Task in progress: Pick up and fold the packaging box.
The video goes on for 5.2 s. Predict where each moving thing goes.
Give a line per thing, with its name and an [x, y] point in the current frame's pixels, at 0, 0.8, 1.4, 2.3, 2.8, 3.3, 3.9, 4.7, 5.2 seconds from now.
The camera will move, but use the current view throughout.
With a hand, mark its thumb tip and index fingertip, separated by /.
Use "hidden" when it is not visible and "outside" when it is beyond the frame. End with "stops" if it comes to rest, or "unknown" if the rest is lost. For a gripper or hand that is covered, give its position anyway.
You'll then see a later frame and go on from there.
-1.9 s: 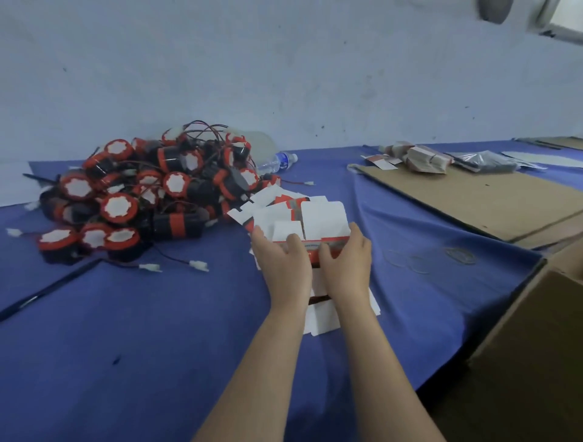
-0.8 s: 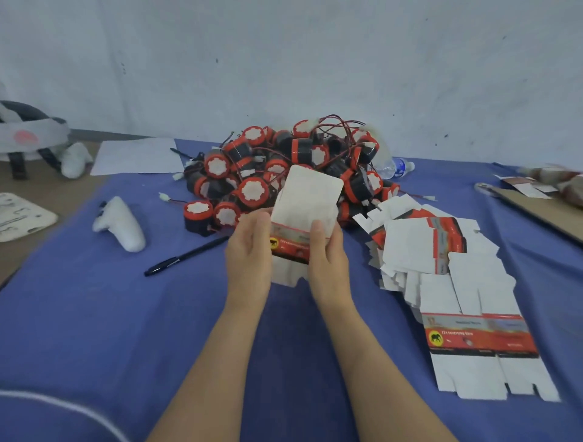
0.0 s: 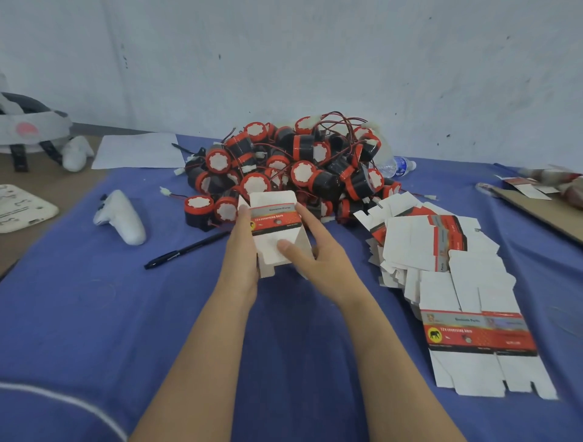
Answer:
red and white packaging box: [276, 228] [308, 230] [310, 227] [314, 234] [296, 234] [305, 231] stops
left hand: [242, 205]/[269, 209] [291, 217]/[280, 195] [302, 211]/[287, 194] [309, 214]/[294, 183] [275, 224]/[278, 195] [291, 232]/[284, 189] [292, 227]/[285, 188] [274, 207]/[279, 181] [269, 203]/[278, 180]
right hand: [279, 240]/[291, 200] [341, 206]/[311, 222] [314, 216]/[316, 219] [320, 227]/[323, 211] [317, 206]/[296, 213] [308, 224]/[320, 206] [311, 222]/[321, 203] [303, 220]/[311, 216] [296, 217]/[304, 213]

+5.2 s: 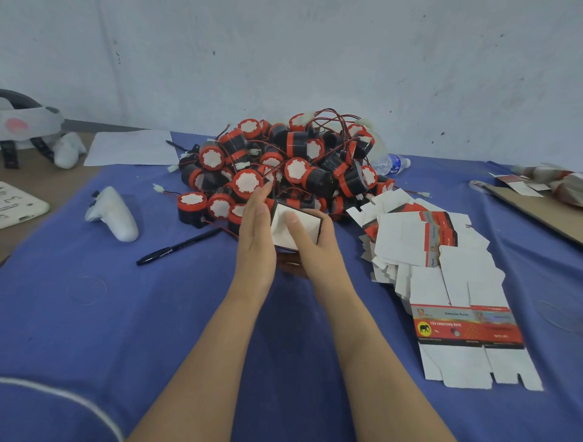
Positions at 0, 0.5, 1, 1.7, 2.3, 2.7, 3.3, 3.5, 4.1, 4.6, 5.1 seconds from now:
red and white packaging box: [295, 230] [282, 223] [291, 228] [287, 203] [278, 215] [285, 215] [284, 220] [269, 220] [285, 233] [282, 217] [290, 228]
left hand: [261, 199]/[270, 176] [254, 194]/[262, 178] [256, 199]/[267, 176] [258, 195]/[278, 199] [270, 212]/[251, 202] [260, 216]/[253, 189] [287, 204]/[276, 195] [257, 194]/[264, 196] [254, 194]/[293, 200] [264, 198]/[261, 185] [255, 200]/[271, 200]
right hand: [288, 213]/[297, 209] [295, 207]/[294, 222] [291, 217]/[275, 222] [263, 243]/[265, 211] [275, 248]/[262, 245] [308, 207]/[306, 193] [291, 222]/[279, 236] [343, 193]/[306, 193] [307, 225]/[299, 246] [298, 208]/[281, 223] [326, 207]/[308, 214]

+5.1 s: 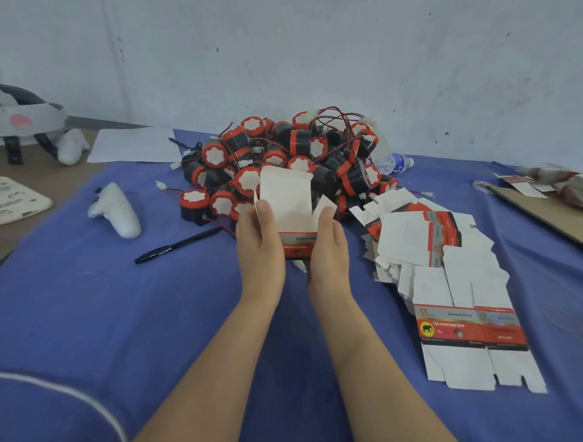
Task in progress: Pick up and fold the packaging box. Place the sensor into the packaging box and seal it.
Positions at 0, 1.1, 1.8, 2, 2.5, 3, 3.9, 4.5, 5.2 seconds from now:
red and white packaging box: [293, 226] [174, 206] [199, 204] [204, 202] [224, 203] [296, 243] [281, 242] [282, 242] [289, 248]
black and red wired sensor: [238, 215] [238, 215] [238, 215] [257, 240] [273, 214] [354, 165] [276, 241] [273, 243] [276, 247]
black and red wired sensor: hidden [292, 210] [306, 216] [318, 215] stops
left hand: [258, 198]/[274, 197] [153, 217]/[148, 219] [180, 212]/[182, 202] [182, 214]/[183, 201] [196, 211]/[211, 198] [271, 222]/[271, 221] [260, 233]/[267, 234] [284, 236]/[272, 230] [284, 240]/[270, 231]
right hand: [329, 205]/[311, 212] [277, 253]/[282, 242] [332, 249]/[331, 247] [263, 250]/[268, 212] [257, 213]/[277, 207] [342, 156]/[376, 140] [297, 237]/[297, 227] [303, 239]/[288, 233] [341, 232]/[338, 246]

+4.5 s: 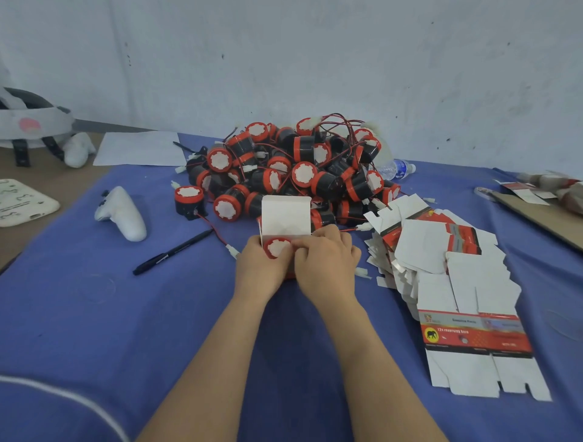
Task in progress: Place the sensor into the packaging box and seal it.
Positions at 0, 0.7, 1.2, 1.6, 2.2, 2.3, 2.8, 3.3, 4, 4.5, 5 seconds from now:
red and white packaging box: [286, 246] [293, 253] [295, 253] [297, 253] [297, 254] [297, 255] [296, 255] [288, 249] [297, 253] stops
left hand: [288, 241]/[276, 235] [288, 244]/[274, 235] [289, 243]/[279, 235] [291, 245]/[276, 238] [292, 245]/[277, 238] [292, 245]/[278, 238] [293, 245]/[279, 240] [284, 253]/[278, 254] [297, 244]/[282, 237] stops
right hand: [307, 244]/[292, 238] [344, 237]/[341, 251] [336, 222]/[333, 204] [349, 217]/[343, 228] [342, 218]/[341, 205] [337, 220]/[327, 209] [328, 230]/[327, 203] [296, 234]/[286, 218] [316, 242]/[311, 244] [315, 254]/[310, 262] [320, 249]/[307, 240]

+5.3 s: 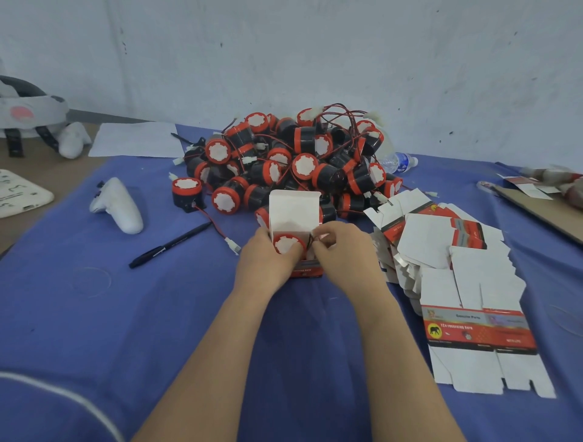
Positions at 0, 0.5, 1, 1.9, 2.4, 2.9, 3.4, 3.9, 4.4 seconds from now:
left hand: [297, 239]/[279, 228] [298, 239]/[282, 231] [297, 240]/[280, 230] [298, 239]/[281, 232] [295, 238]/[273, 222] [277, 233]/[284, 218] [292, 232]/[294, 221] [300, 238]/[297, 219] [280, 228]/[294, 218]
right hand: [319, 237]/[312, 228] [324, 239]/[311, 240] [320, 228]/[321, 232] [319, 247]/[346, 227] [306, 236]/[301, 234] [315, 240]/[313, 211] [307, 244]/[310, 220] [312, 234]/[312, 221] [312, 234]/[315, 216]

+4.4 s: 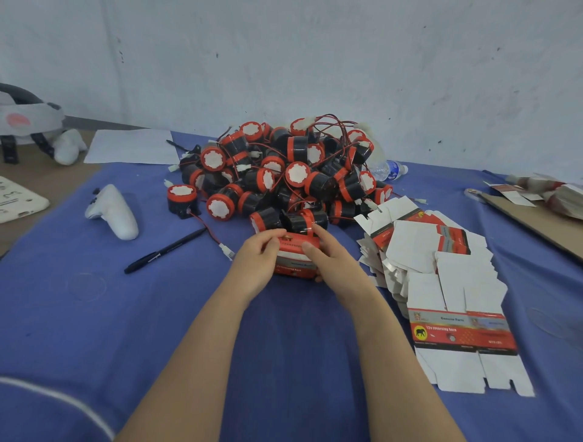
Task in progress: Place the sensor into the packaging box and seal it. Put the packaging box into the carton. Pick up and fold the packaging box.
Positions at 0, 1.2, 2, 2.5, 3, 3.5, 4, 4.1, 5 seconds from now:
red and white packaging box: [463, 332] [463, 332] [462, 327] [461, 310] [355, 201] [274, 202] [285, 215] [279, 217] [277, 206]
left hand: [273, 234]/[286, 225] outside [409, 289]/[367, 273] [433, 286]/[402, 259] [336, 188]/[307, 181] [234, 194]/[246, 181] [302, 220]/[279, 187] [299, 222]/[263, 184] [271, 189]/[261, 181]

